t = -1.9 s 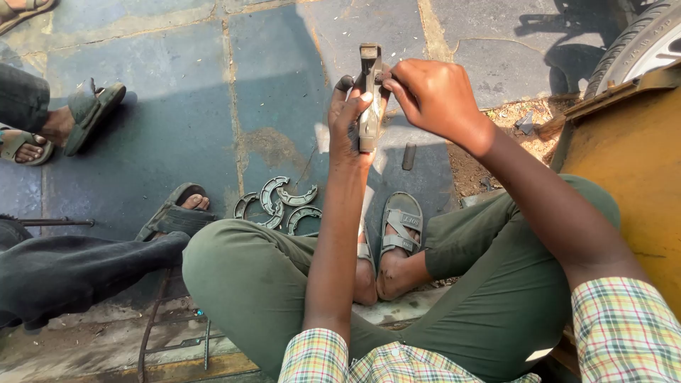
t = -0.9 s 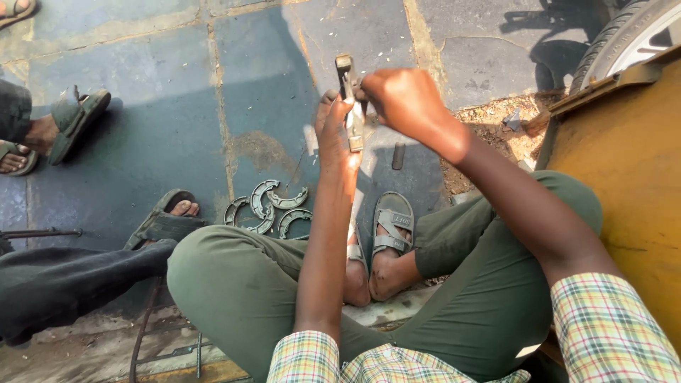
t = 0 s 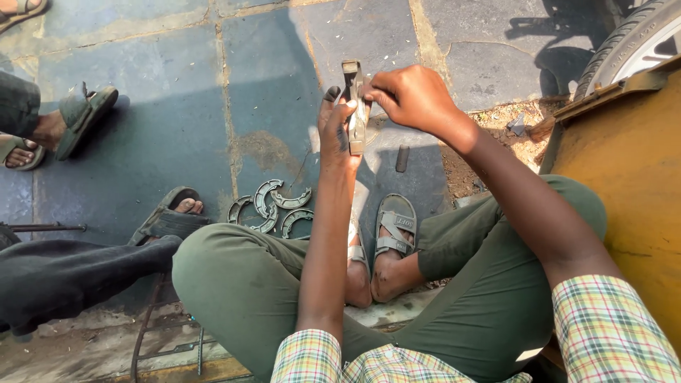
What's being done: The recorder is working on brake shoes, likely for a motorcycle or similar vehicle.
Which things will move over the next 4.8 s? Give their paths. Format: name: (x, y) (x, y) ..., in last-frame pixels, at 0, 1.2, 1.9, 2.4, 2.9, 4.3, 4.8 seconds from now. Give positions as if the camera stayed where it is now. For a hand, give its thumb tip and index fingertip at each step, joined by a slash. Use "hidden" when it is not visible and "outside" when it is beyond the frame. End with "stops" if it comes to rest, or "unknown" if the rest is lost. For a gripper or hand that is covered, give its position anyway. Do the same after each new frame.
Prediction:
curved metal brake shoe: (354, 107) (346, 105) (358, 105) (344, 104) (358, 104) (363, 100) (380, 105)
dark brake lining strip: hidden (371, 127) (377, 112) (381, 108) (371, 111) (378, 103) (390, 90)
left hand: (349, 104)/(339, 87) (337, 98)/(327, 85) (348, 101)/(344, 92) (330, 110)/(326, 89) (345, 107)/(331, 84) (361, 102)/(373, 94) (374, 102)/(386, 112)
right hand: (369, 95)/(371, 93) (355, 127)/(363, 125) (358, 120)/(376, 109) (357, 111)/(379, 110) (367, 100)/(374, 112) (372, 81)/(377, 79) (386, 69)/(381, 78)

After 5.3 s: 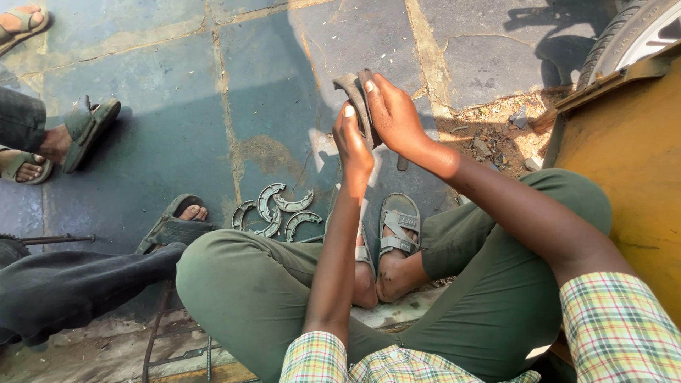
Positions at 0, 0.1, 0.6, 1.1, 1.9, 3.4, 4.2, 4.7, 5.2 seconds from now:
curved metal brake shoe: (358, 104) (358, 106) (340, 96) (347, 91) (367, 91) (395, 96) (386, 95) (401, 96) (339, 109)
dark brake lining strip: (370, 106) (371, 104) (359, 108) (367, 101) (372, 107) (402, 88) (395, 94) (410, 86) (343, 105)
left hand: (346, 108)/(369, 110) (347, 105)/(368, 107) (350, 95)/(361, 102) (358, 94)/(367, 98) (360, 94)/(377, 109) (411, 116)/(394, 108) (387, 97)/(393, 105) (401, 101)/(402, 121) (330, 92)/(352, 91)
right hand: (369, 86)/(367, 90) (370, 86)/(369, 93) (363, 106)/(351, 95) (371, 102)/(362, 77) (373, 96)/(371, 104) (398, 50)/(373, 59) (395, 69)/(381, 57) (396, 55)/(380, 60) (357, 110)/(348, 63)

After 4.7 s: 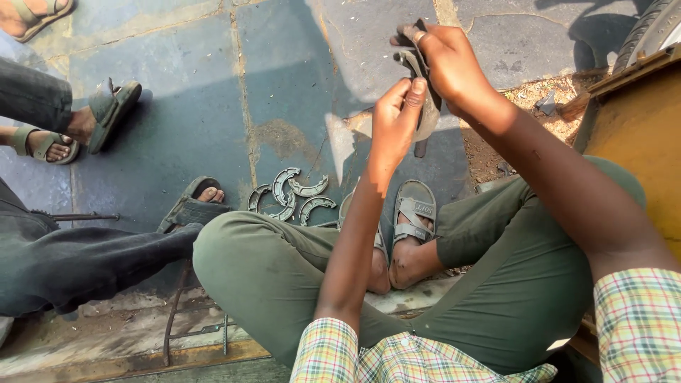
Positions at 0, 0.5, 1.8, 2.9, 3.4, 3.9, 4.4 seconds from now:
curved metal brake shoe: (418, 80) (354, 94) (376, 90) (383, 88) (392, 87) (382, 88) (384, 89)
dark brake lining strip: (428, 69) (358, 89) (381, 85) (396, 78) (398, 88) (388, 89) (393, 87)
left hand: (419, 84)/(418, 107) (345, 76)/(368, 75) (366, 75)/(377, 86) (360, 64)/(390, 80) (382, 71)/(394, 95) (372, 69)/(385, 97) (370, 74)/(381, 101)
right hand: (414, 36)/(396, 42) (372, 94)/(364, 44) (383, 71)/(378, 40) (405, 73)/(382, 36) (403, 68)/(380, 30) (375, 103)/(372, 35) (400, 76)/(382, 19)

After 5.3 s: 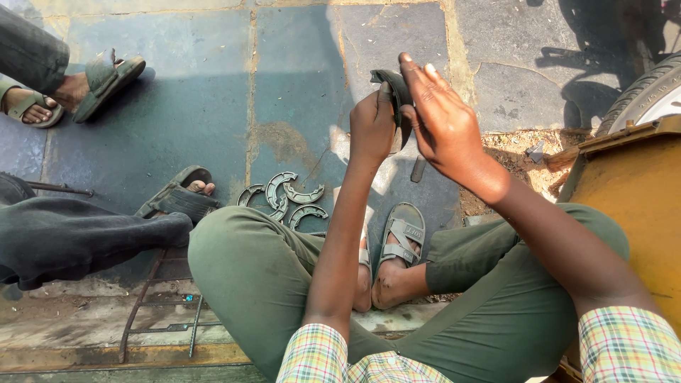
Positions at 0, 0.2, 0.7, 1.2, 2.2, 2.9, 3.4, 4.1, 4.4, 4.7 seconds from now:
curved metal brake shoe: (392, 106) (387, 104) (384, 99) (412, 96) (384, 99) (384, 98) (392, 100) (402, 104) stops
dark brake lining strip: (402, 106) (394, 104) (391, 96) (390, 97) (388, 97) (388, 98) (398, 103) (412, 108) stops
left hand: (386, 85)/(394, 113) (388, 86)/(394, 107) (395, 93)/(392, 104) (415, 93)/(410, 106) (376, 82)/(392, 100) (380, 82)/(398, 98) (416, 106)/(413, 98) (411, 107)/(410, 109) (400, 98)/(401, 113) (401, 97)/(404, 112)
right hand: (404, 107)/(406, 63) (397, 116)/(391, 76) (400, 104)/(398, 60) (423, 83)/(408, 48) (392, 110)/(385, 73) (385, 126)/(386, 73) (387, 124)/(371, 83) (406, 115)/(385, 83) (420, 99)/(397, 67) (412, 92)/(402, 61)

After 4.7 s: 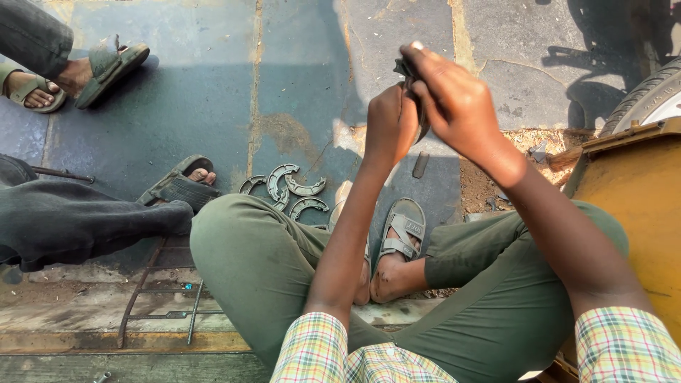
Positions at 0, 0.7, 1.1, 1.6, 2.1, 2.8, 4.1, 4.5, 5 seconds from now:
curved metal brake shoe: (412, 96) (411, 101) (433, 119) (433, 108) (401, 111) (381, 94) (389, 91) (400, 94) (389, 89)
dark brake lining strip: (420, 100) (417, 102) (440, 119) (441, 113) (411, 111) (389, 90) (397, 89) (406, 89) (397, 85)
left hand: (407, 88)/(410, 103) (410, 91)/(412, 102) (430, 104)/(429, 107) (429, 100)/(433, 111) (399, 91)/(411, 106) (372, 77)/(401, 77) (386, 83)/(401, 91) (396, 82)/(404, 90) (398, 83)/(400, 86)
right hand: (419, 82)/(411, 50) (414, 87)/(403, 53) (429, 77)/(411, 48) (431, 83)/(422, 42) (395, 118)/(403, 52) (384, 129)/(400, 55) (406, 102)/(396, 76) (419, 78)/(417, 35) (399, 98)/(407, 49)

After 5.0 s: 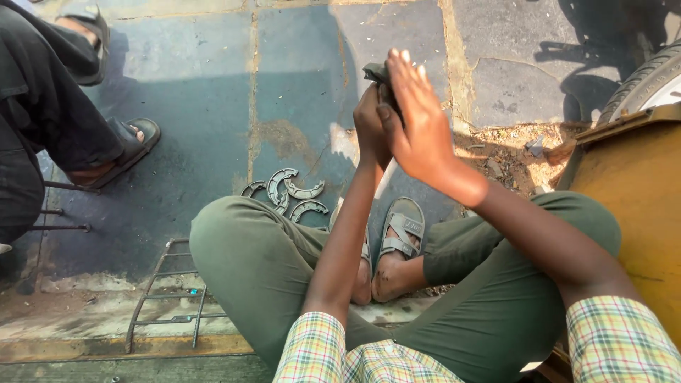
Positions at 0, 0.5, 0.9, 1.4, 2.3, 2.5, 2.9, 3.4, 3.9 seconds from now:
curved metal brake shoe: (381, 96) (382, 106) (383, 105) (345, 113) (369, 109) (377, 109) (363, 111) (372, 107) (374, 99)
dark brake lining strip: (387, 91) (388, 98) (392, 96) (350, 106) (375, 103) (384, 104) (373, 104) (375, 106) (377, 95)
left hand: (389, 89)/(392, 92) (378, 96)/(384, 99) (374, 93)/(380, 92) (327, 88)/(359, 84) (358, 87)/(386, 92) (366, 88)/(393, 87) (345, 81)/(370, 87) (356, 84)/(383, 85) (363, 83)/(391, 83)
right hand: (389, 104)/(393, 57) (403, 68)/(416, 24) (420, 74)/(428, 27) (363, 160)/(358, 94) (380, 135)/(387, 72) (387, 139)/(403, 65) (367, 163)/(378, 85) (360, 143)/(361, 89) (382, 119)/(378, 63)

